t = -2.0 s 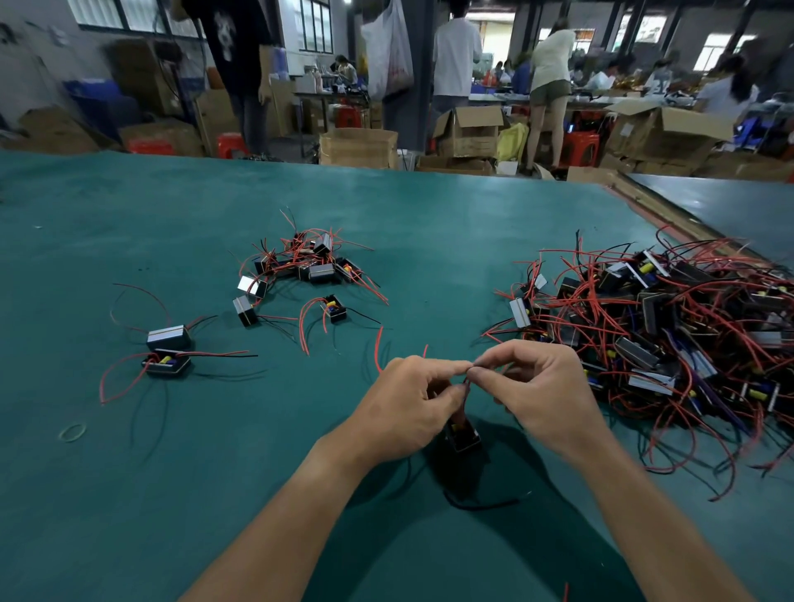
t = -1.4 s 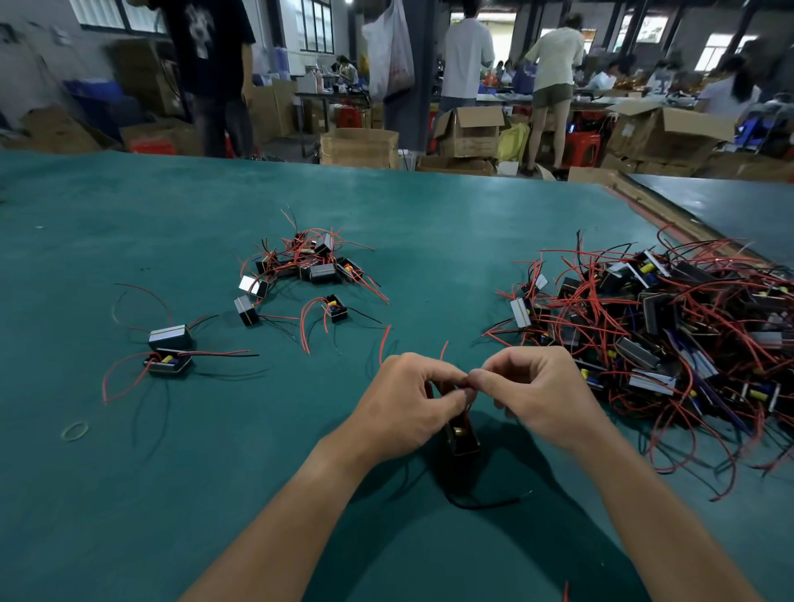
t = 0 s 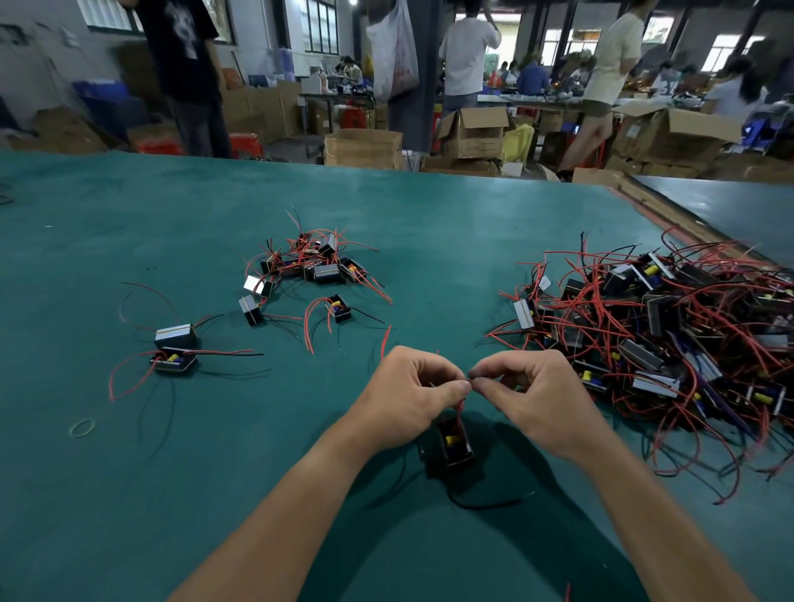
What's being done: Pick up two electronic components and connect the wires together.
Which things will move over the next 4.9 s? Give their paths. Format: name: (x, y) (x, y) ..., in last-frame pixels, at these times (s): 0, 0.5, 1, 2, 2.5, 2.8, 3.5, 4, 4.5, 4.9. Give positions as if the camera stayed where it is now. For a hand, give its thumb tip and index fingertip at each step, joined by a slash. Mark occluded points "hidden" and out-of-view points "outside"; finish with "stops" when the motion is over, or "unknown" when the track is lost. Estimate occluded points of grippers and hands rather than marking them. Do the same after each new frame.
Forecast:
pair of black modules with joined wires: (453, 441) (450, 441) (443, 441) (435, 434) (438, 444) (432, 442) (446, 445) (442, 441) (451, 453) (453, 445)
left hand: (464, 382)/(464, 398) (467, 386)/(468, 399) (463, 381)/(465, 394) (456, 374)/(459, 386) (464, 388)/(467, 400) (458, 389)/(458, 402) (466, 385)/(468, 397) (464, 381)/(467, 392) (475, 395)/(474, 403) (472, 384)/(473, 395)
right hand: (469, 382)/(468, 384) (477, 386)/(474, 390) (467, 386)/(469, 386) (458, 378)/(459, 374) (469, 395)/(476, 405) (458, 398)/(460, 391) (470, 375)/(473, 380) (469, 379)/(466, 388) (480, 393)/(490, 407) (479, 385)/(486, 398)

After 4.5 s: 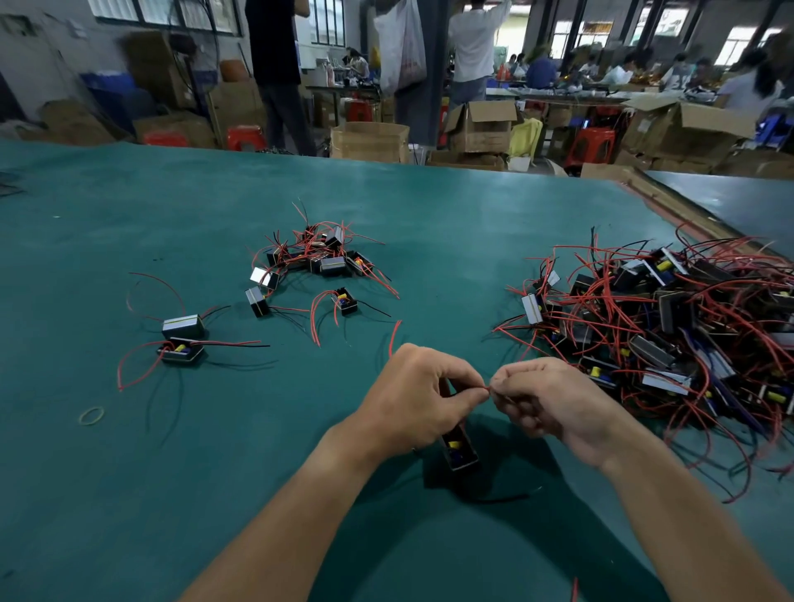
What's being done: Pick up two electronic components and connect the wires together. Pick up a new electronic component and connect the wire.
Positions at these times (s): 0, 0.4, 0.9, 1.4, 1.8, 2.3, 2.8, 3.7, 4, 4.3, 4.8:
pair of black modules with joined wires: (458, 447) (461, 439) (464, 446) (451, 411) (448, 394) (581, 332) (582, 341) stops
black module with yellow capacitor: (182, 353) (182, 353) (182, 353) (182, 353) (182, 353) (182, 353) (182, 353) (332, 351) (393, 350) (456, 377) (424, 376)
silver-sided module with wires: (182, 328) (182, 328) (182, 328) (182, 328) (182, 328) (182, 328) (182, 328) (256, 337) (412, 343) (434, 375) (453, 385)
left hand: (483, 390)/(482, 397) (480, 378)/(481, 389) (485, 389)/(487, 397) (445, 339)/(446, 344) (435, 329)/(436, 330) (403, 349)/(422, 351) (282, 306)/(266, 269) (272, 346)/(253, 336) (425, 375)/(416, 342) (461, 401)/(451, 350) (462, 372)/(433, 371)
right hand: (488, 388)/(499, 402) (487, 379)/(494, 392) (485, 379)/(501, 394) (433, 446)/(439, 395) (426, 403)/(437, 387) (550, 360)/(601, 317) (542, 338)/(565, 290) (546, 365)/(530, 337) (541, 356)/(546, 328) (488, 369)/(471, 336) (498, 353)/(492, 356)

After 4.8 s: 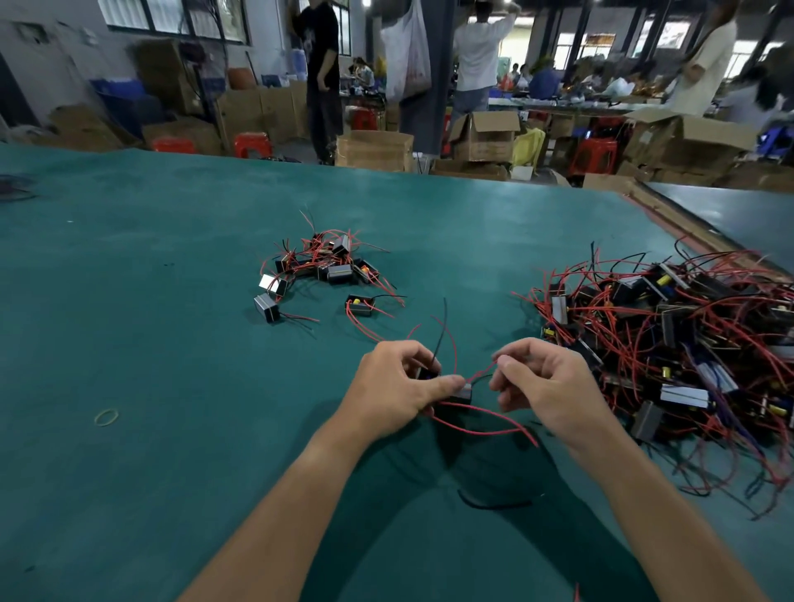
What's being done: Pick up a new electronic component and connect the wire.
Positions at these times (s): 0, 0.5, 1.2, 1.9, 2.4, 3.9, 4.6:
black module with yellow capacitor: (429, 384) (455, 422) (457, 420) (439, 447) stops
silver-sided module with wires: (458, 392) (454, 379) (457, 365) (454, 373) (441, 388) hidden hidden
left hand: (466, 380)/(438, 378) (447, 387)/(448, 389) (454, 429)/(481, 391) (451, 389)/(474, 355) (443, 392)/(455, 375) (440, 373)/(444, 329) (437, 364)/(434, 367)
right hand: (501, 361)/(496, 365) (512, 352)/(508, 365) (510, 356)/(509, 359) (495, 372)/(496, 377) (497, 372)/(501, 377) (488, 369)/(490, 362) (481, 379)/(483, 372)

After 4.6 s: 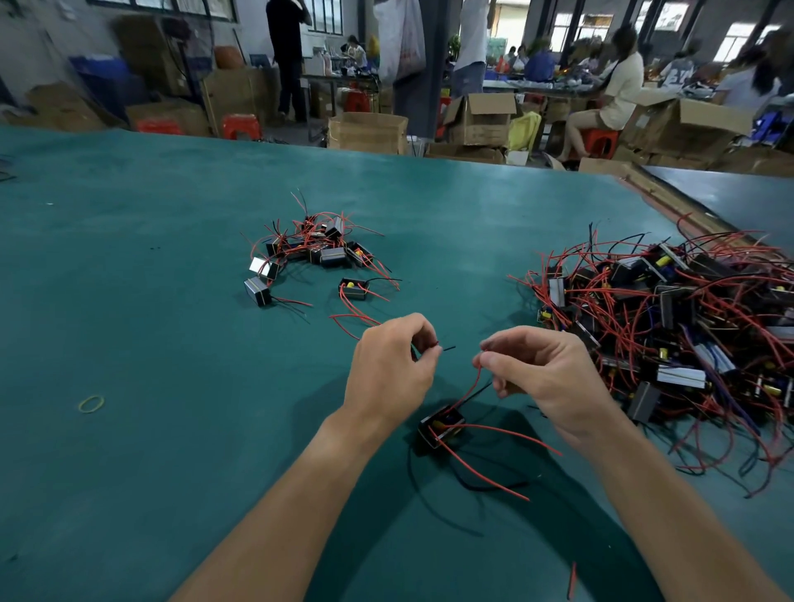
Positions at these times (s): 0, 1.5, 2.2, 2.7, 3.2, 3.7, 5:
black module with yellow capacitor: (440, 427) (441, 434) (432, 443) (433, 450) (434, 444) (432, 445) (429, 452)
left hand: (434, 347)/(431, 350) (415, 364)/(445, 366) (469, 374)/(468, 379) (472, 377)/(473, 383) (466, 363)/(465, 369) (473, 361)/(474, 364) (464, 369)/(443, 361)
right hand: (479, 361)/(482, 355) (489, 365)/(491, 361) (472, 367)/(470, 361) (469, 364)/(476, 358) (519, 338)/(493, 330) (486, 358)/(483, 350) (469, 380)/(474, 366)

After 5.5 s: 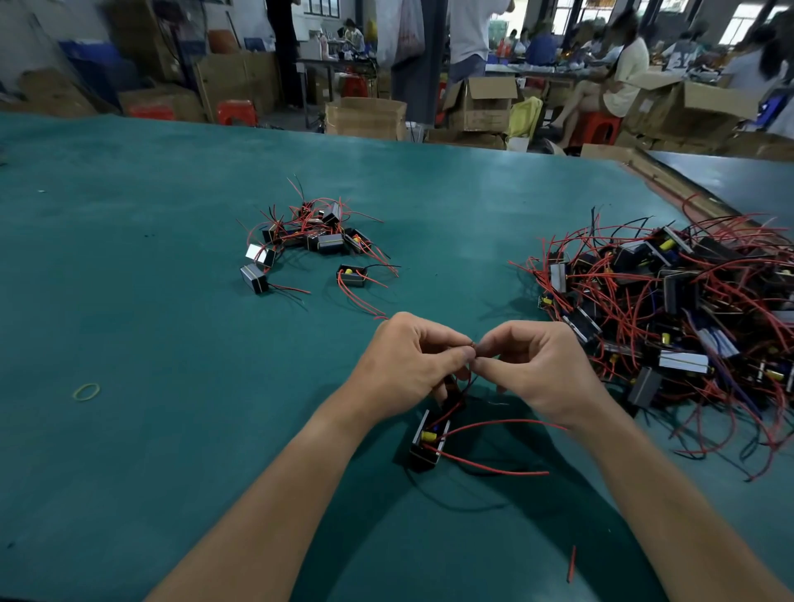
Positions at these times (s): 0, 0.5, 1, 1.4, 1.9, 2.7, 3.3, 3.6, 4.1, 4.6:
black module with yellow capacitor: (429, 438) (423, 441) (415, 451) (418, 452) (421, 449) (409, 457) (415, 455) (415, 455) (422, 455) (423, 457)
silver-sided module with wires: (448, 393) (437, 399) (433, 406) (435, 409) (436, 396) (434, 412) (435, 398) stops
left hand: (469, 352)/(478, 353) (467, 351)/(473, 364) (471, 367)/(466, 384) (469, 366)/(464, 382) (464, 353)/(467, 370) (472, 375)/(472, 392) (468, 359)/(472, 373) (468, 356)/(473, 370) (467, 356)/(466, 366) (465, 349)/(469, 364)
right hand: (464, 363)/(476, 358) (475, 345)/(477, 344) (468, 360)/(469, 355) (468, 352)/(479, 358) (475, 356)/(470, 364) (464, 362)/(470, 358) (481, 355)/(481, 349) (478, 352)/(477, 355) (477, 360)/(485, 376) (484, 349)/(486, 356)

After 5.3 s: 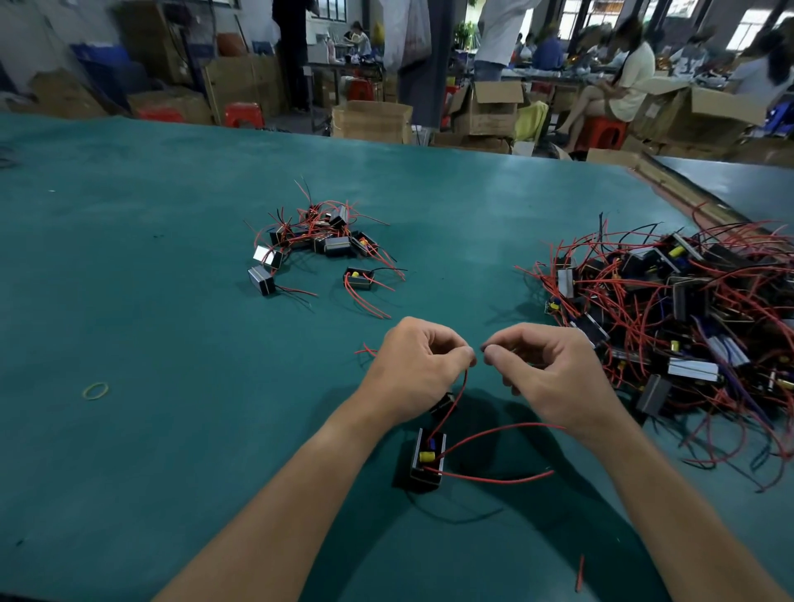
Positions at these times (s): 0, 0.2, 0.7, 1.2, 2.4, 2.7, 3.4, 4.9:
black module with yellow capacitor: (428, 457) (426, 457) (427, 456) (428, 455) (423, 458) (419, 462) (417, 463) (447, 431)
silver-sided module with wires: (443, 403) (441, 416) (446, 402) (445, 403) (445, 402) (444, 409) (444, 404) (448, 380)
left hand: (469, 350)/(471, 370) (472, 357)/(476, 378) (472, 351)/(482, 368) (468, 351)/(473, 368) (469, 358)/(474, 372) (471, 366)/(473, 383) (468, 365)/(472, 384) (431, 337)/(437, 323)
right hand: (485, 349)/(484, 357) (489, 349)/(490, 368) (486, 354)/(480, 354) (476, 370)/(473, 353) (478, 363)/(478, 358) (479, 375)/(480, 382) (473, 380)/(481, 373) (517, 359)/(497, 353)

